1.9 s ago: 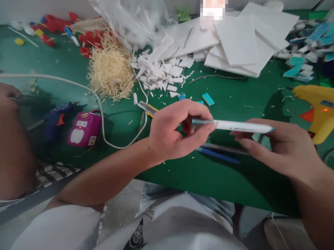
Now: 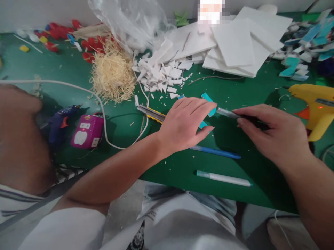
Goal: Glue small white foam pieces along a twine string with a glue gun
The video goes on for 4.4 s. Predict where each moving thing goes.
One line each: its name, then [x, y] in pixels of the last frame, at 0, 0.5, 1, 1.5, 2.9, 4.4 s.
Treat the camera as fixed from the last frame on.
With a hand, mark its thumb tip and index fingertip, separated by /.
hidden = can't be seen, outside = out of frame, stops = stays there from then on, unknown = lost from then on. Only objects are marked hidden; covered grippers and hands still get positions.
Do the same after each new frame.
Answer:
gray marker pen: [250, 120] [243, 138] [247, 134] [239, 144] [269, 117] [249, 128]
gray pen cap: [223, 112] [221, 130] [223, 124] [221, 135] hidden hidden
teal rectangular foam piece: [202, 125] [209, 131] [206, 129] stops
left hand: [209, 123]/[214, 108] [226, 133]/[215, 129] [202, 115]/[214, 100] [224, 138]/[219, 137] [191, 127]/[187, 129] [201, 127]/[198, 125]
right hand: [239, 118]/[230, 116] [224, 134]/[216, 133] [227, 129]/[223, 130] [221, 139]/[229, 146] [264, 116]/[245, 105] [221, 117]/[226, 126]

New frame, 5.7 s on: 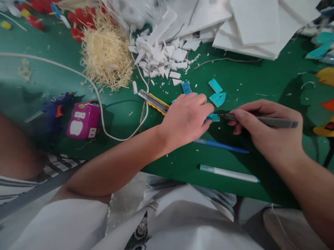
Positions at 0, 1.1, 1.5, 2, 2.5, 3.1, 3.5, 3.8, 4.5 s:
right hand: [229, 110]/[232, 117] [229, 113]/[233, 121] [231, 111]/[234, 119] [225, 111]/[229, 115] [228, 111]/[231, 116] [222, 112]/[226, 116] [224, 113]/[229, 122] [223, 111]/[228, 115] [225, 115]/[227, 123]

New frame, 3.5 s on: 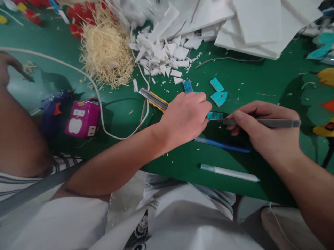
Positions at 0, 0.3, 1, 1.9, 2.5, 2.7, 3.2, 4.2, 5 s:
gray marker pen: [260, 123] [259, 119] [259, 123] [273, 117] [279, 118] [280, 117] [279, 119] [287, 118] [269, 119]
teal rectangular foam piece: [214, 116] [215, 116] [216, 117] [205, 102] [205, 103] [208, 105] [208, 91] stops
teal rectangular foam piece: [217, 85] [217, 85] [217, 85] [217, 85] [217, 85] [217, 85] [217, 85] [222, 75] [215, 115]
left hand: [204, 114]/[201, 117] [202, 116]/[199, 116] [204, 115]/[201, 116] [193, 100]/[193, 99] [197, 104]/[215, 90] [198, 103]/[216, 95] [202, 91]/[218, 77] [211, 76]/[214, 77] [209, 115]/[206, 113]
right hand: [226, 112]/[231, 121] [225, 110]/[230, 114] [227, 114]/[229, 122] [243, 104]/[241, 111] [244, 105]/[246, 112] [244, 105]/[246, 113] [244, 106]/[246, 113] [251, 101]/[255, 112] [238, 107]/[240, 116]

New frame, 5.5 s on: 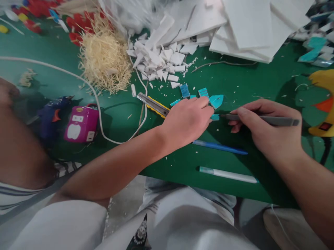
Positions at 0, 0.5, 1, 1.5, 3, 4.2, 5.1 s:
gray marker pen: [259, 119] [258, 121] [262, 122] [260, 121] [259, 121] [251, 120] [252, 121]
right hand: [231, 109]/[233, 117] [231, 111]/[233, 117] [235, 112]/[234, 118] [232, 110]/[232, 118] [231, 111]/[230, 118] [225, 110]/[226, 118] [227, 113]/[226, 119]

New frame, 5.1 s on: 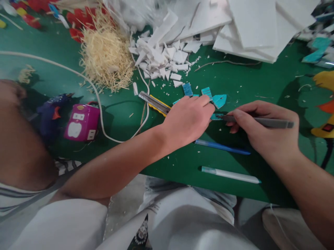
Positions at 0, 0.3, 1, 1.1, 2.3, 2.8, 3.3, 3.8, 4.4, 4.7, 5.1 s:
right hand: [231, 113]/[230, 119] [229, 113]/[231, 121] [227, 113]/[229, 117] [226, 113]/[229, 117] [225, 111]/[229, 118] [228, 113]/[230, 121] [229, 109]/[231, 118] [224, 113]/[230, 119] [224, 113]/[227, 119] [227, 113]/[229, 120] [227, 114]/[228, 122]

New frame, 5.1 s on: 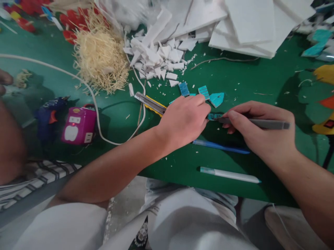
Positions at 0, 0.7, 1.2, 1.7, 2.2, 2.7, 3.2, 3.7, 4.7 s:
gray marker pen: [253, 123] [274, 113] [265, 107] [263, 106] [269, 107] [301, 93] [268, 94] stops
left hand: [202, 115]/[201, 117] [202, 113]/[201, 111] [197, 108]/[203, 107] [201, 111]/[203, 110] [201, 114]/[199, 117] [207, 117]/[202, 115] [205, 117]/[202, 115] [205, 116]/[201, 114] [205, 110]/[209, 101]
right hand: [224, 113]/[225, 120] [241, 99]/[243, 105] [235, 97]/[237, 101] [235, 96]/[237, 102] [241, 94]/[240, 99] [249, 86]/[258, 90] [235, 81]/[240, 97] [238, 84]/[238, 98] [238, 83]/[239, 96]

